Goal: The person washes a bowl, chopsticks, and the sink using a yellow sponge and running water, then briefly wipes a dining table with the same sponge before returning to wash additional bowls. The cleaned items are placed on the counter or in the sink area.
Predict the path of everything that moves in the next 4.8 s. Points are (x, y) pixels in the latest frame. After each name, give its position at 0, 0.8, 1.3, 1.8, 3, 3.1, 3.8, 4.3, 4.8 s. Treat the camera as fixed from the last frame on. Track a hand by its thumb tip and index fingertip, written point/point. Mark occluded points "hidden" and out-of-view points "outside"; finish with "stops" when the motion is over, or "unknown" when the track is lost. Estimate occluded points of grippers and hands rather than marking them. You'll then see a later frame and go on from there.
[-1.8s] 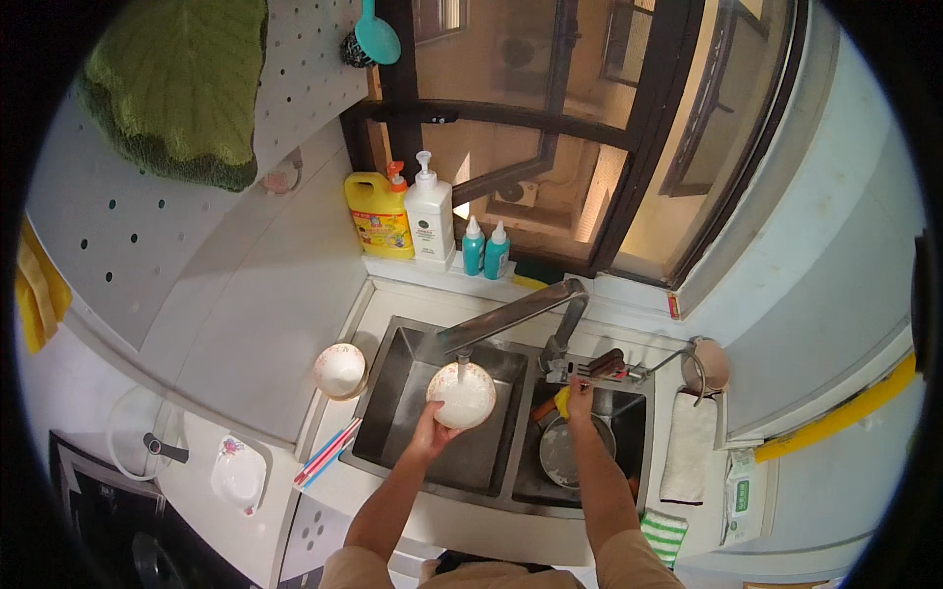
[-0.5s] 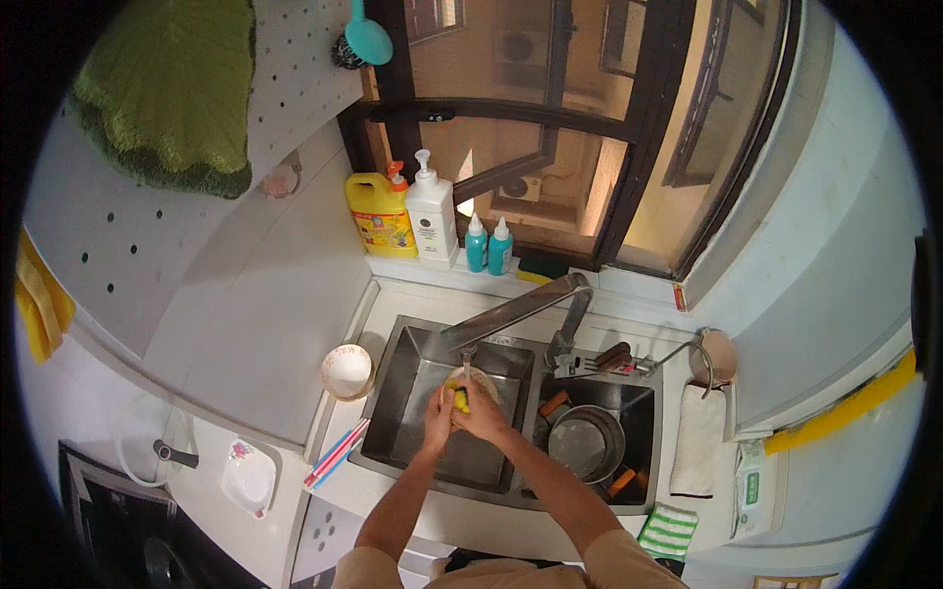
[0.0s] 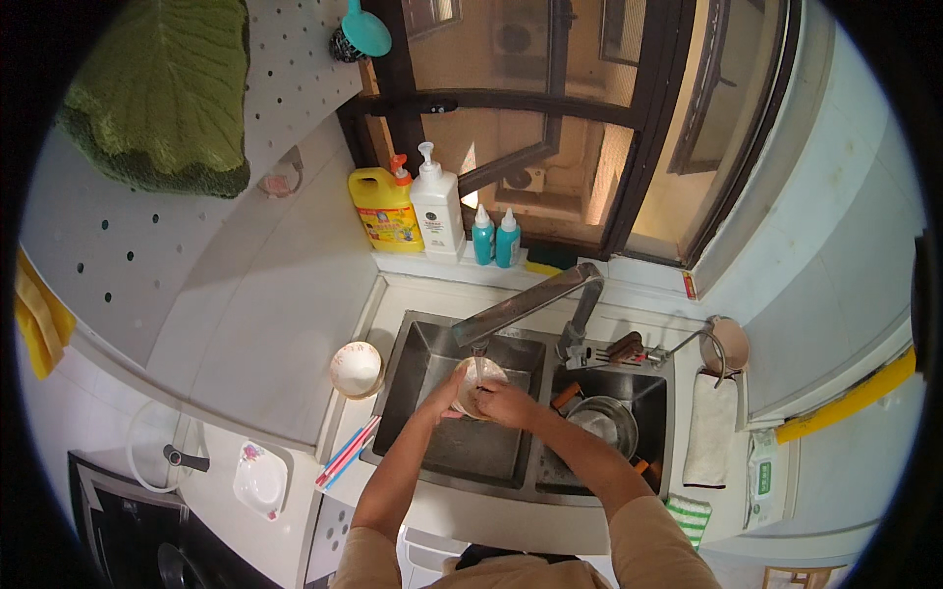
yellow sponge: (480, 405) (494, 423) (493, 424) (496, 413) hidden hidden hidden (474, 398) (470, 397)
left hand: (465, 369)/(466, 379) (502, 376)/(484, 364) (500, 375)/(482, 365) (446, 355)/(472, 357) (479, 361)/(474, 357) (475, 369)/(466, 360) (463, 377)/(454, 360) (458, 374)/(466, 369) (465, 372)/(461, 357)
right hand: (487, 414)/(475, 406) (467, 412)/(464, 397) (467, 409)/(465, 396) (482, 388)/(477, 374) (479, 395)/(476, 380) (469, 400)/(468, 387) (467, 410)/(453, 392) (485, 408)/(465, 399) (475, 403)/(463, 383)

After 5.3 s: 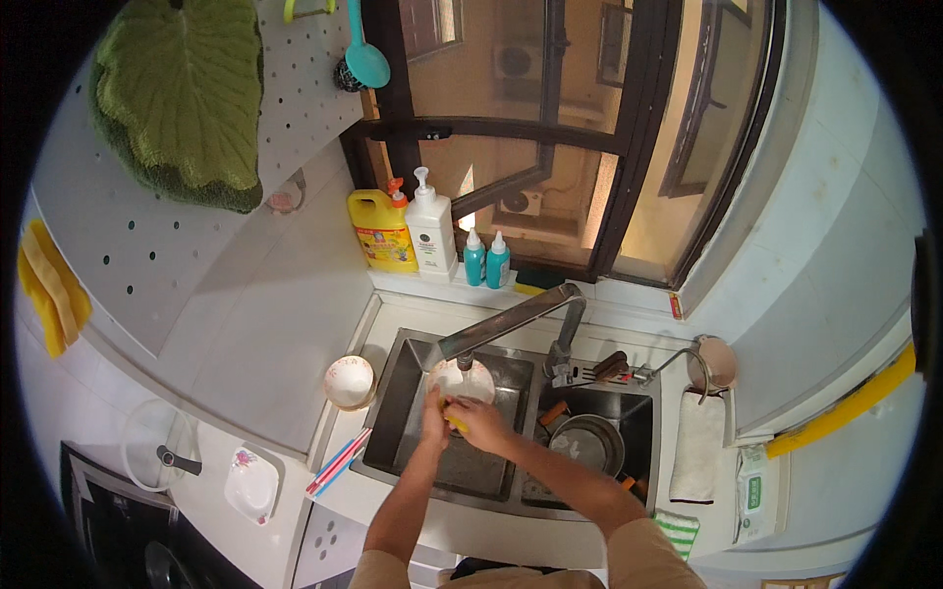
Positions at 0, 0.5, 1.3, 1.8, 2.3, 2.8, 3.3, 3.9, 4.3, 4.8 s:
white floral bowl: (461, 387) (461, 397) (479, 414) (455, 439) (538, 448) (513, 459) (566, 535) (594, 541) (560, 548) (560, 548)
yellow sponge: (457, 421) (535, 424) (546, 438) (549, 437) (501, 483) (557, 450) (555, 465) (593, 470) (507, 431) (473, 421)
left hand: (437, 390)/(449, 385) (453, 412)/(463, 400) (463, 403)/(447, 395) (439, 444)/(426, 413) (478, 448)/(486, 435) (471, 445)/(478, 442) (542, 517)/(546, 515) (571, 524)/(571, 515) (389, 426)/(394, 429) (342, 391)/(337, 386)
right hand: (459, 422)/(447, 410) (536, 420)/(537, 412) (545, 435)/(544, 427) (547, 434)/(546, 426) (501, 476)/(500, 468) (560, 446)/(561, 436) (562, 458)/(555, 445) (605, 465)/(592, 454) (514, 422)/(503, 415) (479, 409)/(470, 404)

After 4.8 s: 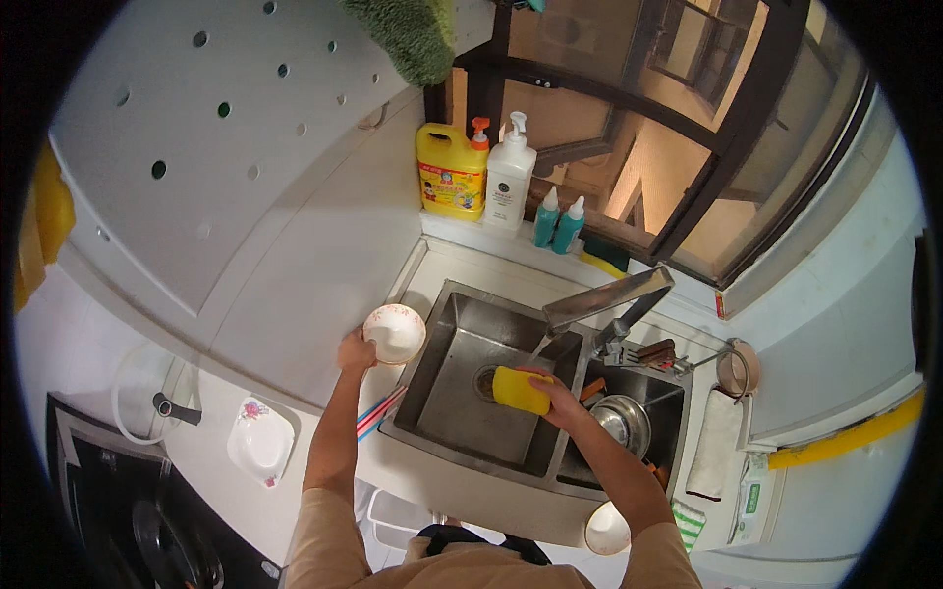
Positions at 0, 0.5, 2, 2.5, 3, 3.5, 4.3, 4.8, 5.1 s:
white floral bowl: (393, 333) (465, 353) (533, 376) (515, 381) (541, 356) (531, 380) (519, 361) (519, 357) (521, 352)
yellow sponge: (522, 390) (532, 378) hidden (536, 400) (542, 387) (550, 401) (495, 398) (503, 391) (498, 382)
left hand: (372, 342)/(366, 336) (445, 377)/(448, 354) (538, 361)/(525, 348) (525, 348)/(527, 358) (530, 352)/(511, 341) (513, 346)/(521, 339) (497, 355)/(494, 348) (492, 347)/(494, 339) (494, 350)/(487, 336)
right hand: (530, 379)/(520, 371) (543, 370)/(535, 358) (511, 393)/(507, 378) (516, 395)/(513, 378) (543, 361)/(542, 356) (546, 372)/(539, 367) (494, 400)/(490, 380) (512, 391)/(498, 375) (494, 384)/(488, 361)

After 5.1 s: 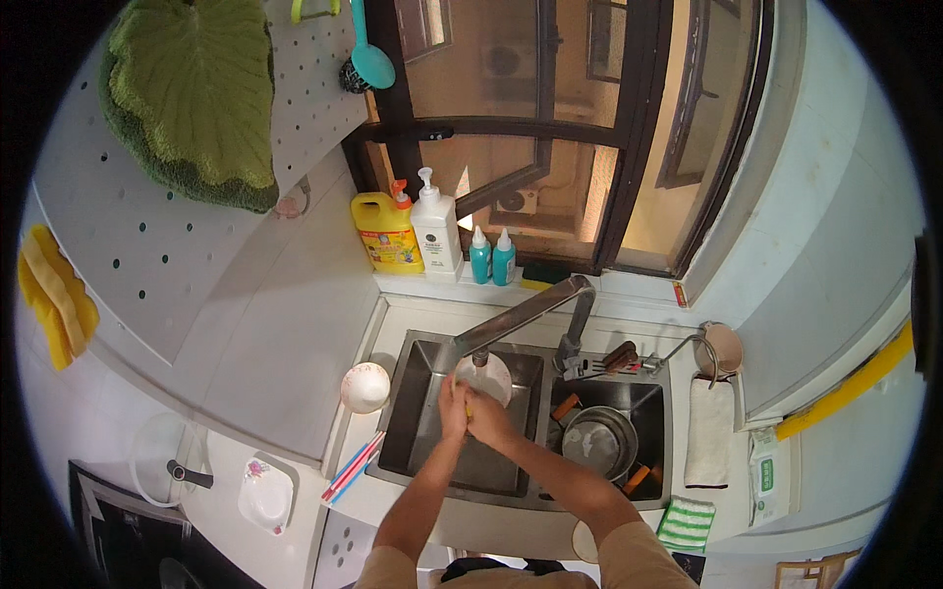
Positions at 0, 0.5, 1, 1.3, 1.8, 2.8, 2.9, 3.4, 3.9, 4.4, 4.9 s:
white floral bowl: (482, 381) (484, 387) (484, 393) (484, 387) (482, 391) (476, 385) (465, 380) (438, 394) (514, 459) (617, 532) (601, 538)
yellow sponge: (470, 412) (477, 417) (487, 416) (477, 421) (482, 413) (469, 411) (474, 417) (495, 413) (558, 397) (617, 454) (594, 446)
left hand: (462, 384)/(456, 373) (463, 384)/(467, 379) (463, 380)/(469, 379) (459, 382)/(463, 379) (457, 378)/(463, 373) (460, 390)/(454, 370) (459, 391)/(450, 364) (436, 414)/(441, 378) (484, 450)/(488, 448) (590, 515)/(589, 506) (590, 508)/(581, 499)
right hand: (467, 415)/(458, 395) (486, 419)/(470, 406) (496, 421)/(475, 410) (482, 424)/(464, 408) (486, 416)/(468, 405) (466, 427)/(467, 410) (477, 427)/(481, 413) (501, 421)/(501, 416) (558, 404)/(559, 384) (618, 453)/(616, 437) (594, 442)/(590, 429)

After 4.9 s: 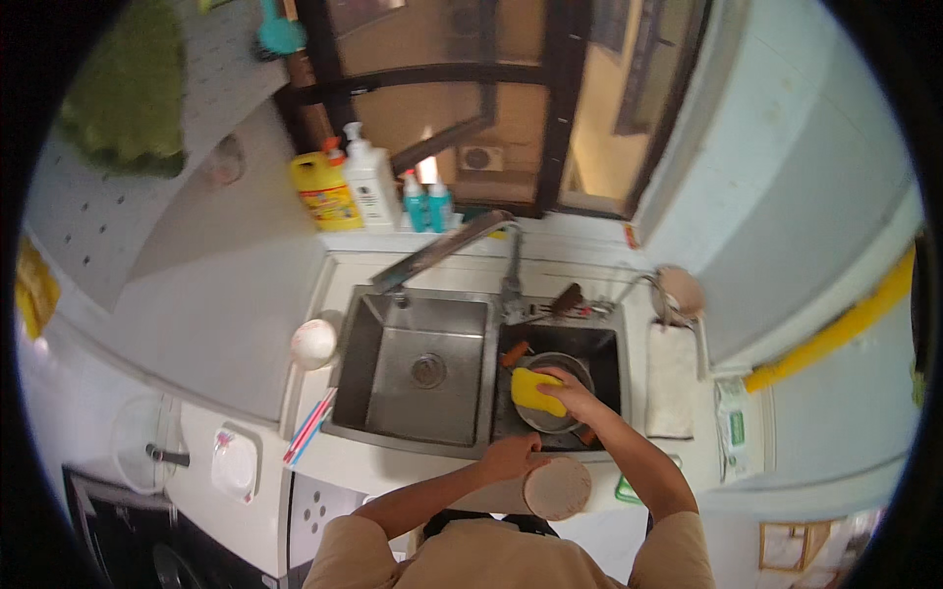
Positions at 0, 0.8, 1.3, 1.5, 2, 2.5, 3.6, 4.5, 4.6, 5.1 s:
white floral bowl: (312, 343) (345, 348) (412, 339) (410, 345) (420, 346) (413, 357) (418, 355) (430, 337) (433, 338) (420, 354)
yellow sponge: (538, 392) (444, 368) (459, 328) (477, 327) (412, 339) (439, 356) (445, 348) (456, 343) (457, 342) (464, 339)
left hand: (540, 457)/(531, 448) (347, 371)/(342, 354) (404, 354)/(412, 344) (406, 351)/(389, 333) (400, 336)/(403, 335) (425, 327)/(417, 321) (446, 327)/(441, 311) (424, 324)/(410, 315) (420, 325)/(418, 313) (434, 318)/(435, 323)
right hand: (537, 387)/(533, 374) (440, 361)/(440, 350) (458, 326)/(460, 310) (475, 325)/(478, 310) (409, 356)/(413, 333) (418, 366)/(417, 351) (424, 354)/(424, 335) (457, 329)/(451, 326) (459, 328)/(453, 326) (443, 340)/(438, 334)

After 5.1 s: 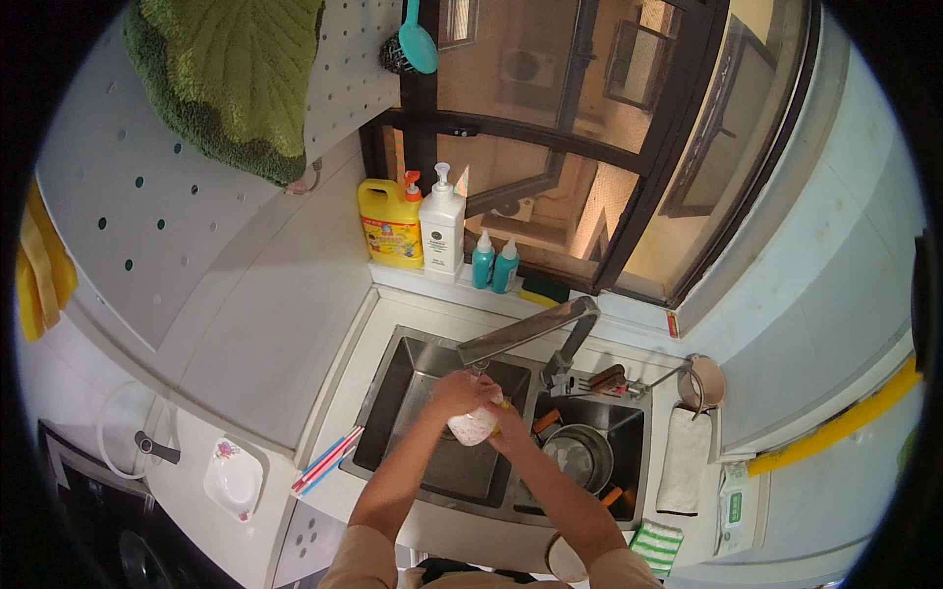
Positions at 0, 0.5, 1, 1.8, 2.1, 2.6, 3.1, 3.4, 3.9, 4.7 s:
white floral bowl: (473, 418) (460, 425) (472, 394) (460, 400) (467, 383) (467, 406) (460, 413) (461, 411) (461, 401) (459, 380)
yellow sponge: (505, 403) (487, 413) (503, 400) (443, 415) (450, 417) (477, 416) (469, 412) (473, 414) (489, 423) (447, 417)
left hand: (485, 381)/(483, 385) (491, 399)/(483, 386) (446, 382)/(454, 378) (448, 391)/(447, 382) (447, 390)/(442, 371) (476, 382)/(460, 383) (470, 381)/(459, 378) (470, 381)/(460, 381) (443, 370)/(464, 373) (446, 386)/(434, 367)
right hand: (486, 402)/(480, 394) (471, 412)/(466, 401) (487, 390)/(483, 383) (457, 434)/(450, 423) (459, 423)/(451, 407) (454, 422)/(454, 404) (448, 424)/(447, 404) (448, 422)/(447, 406) (471, 406)/(468, 393) (454, 418)/(448, 406)

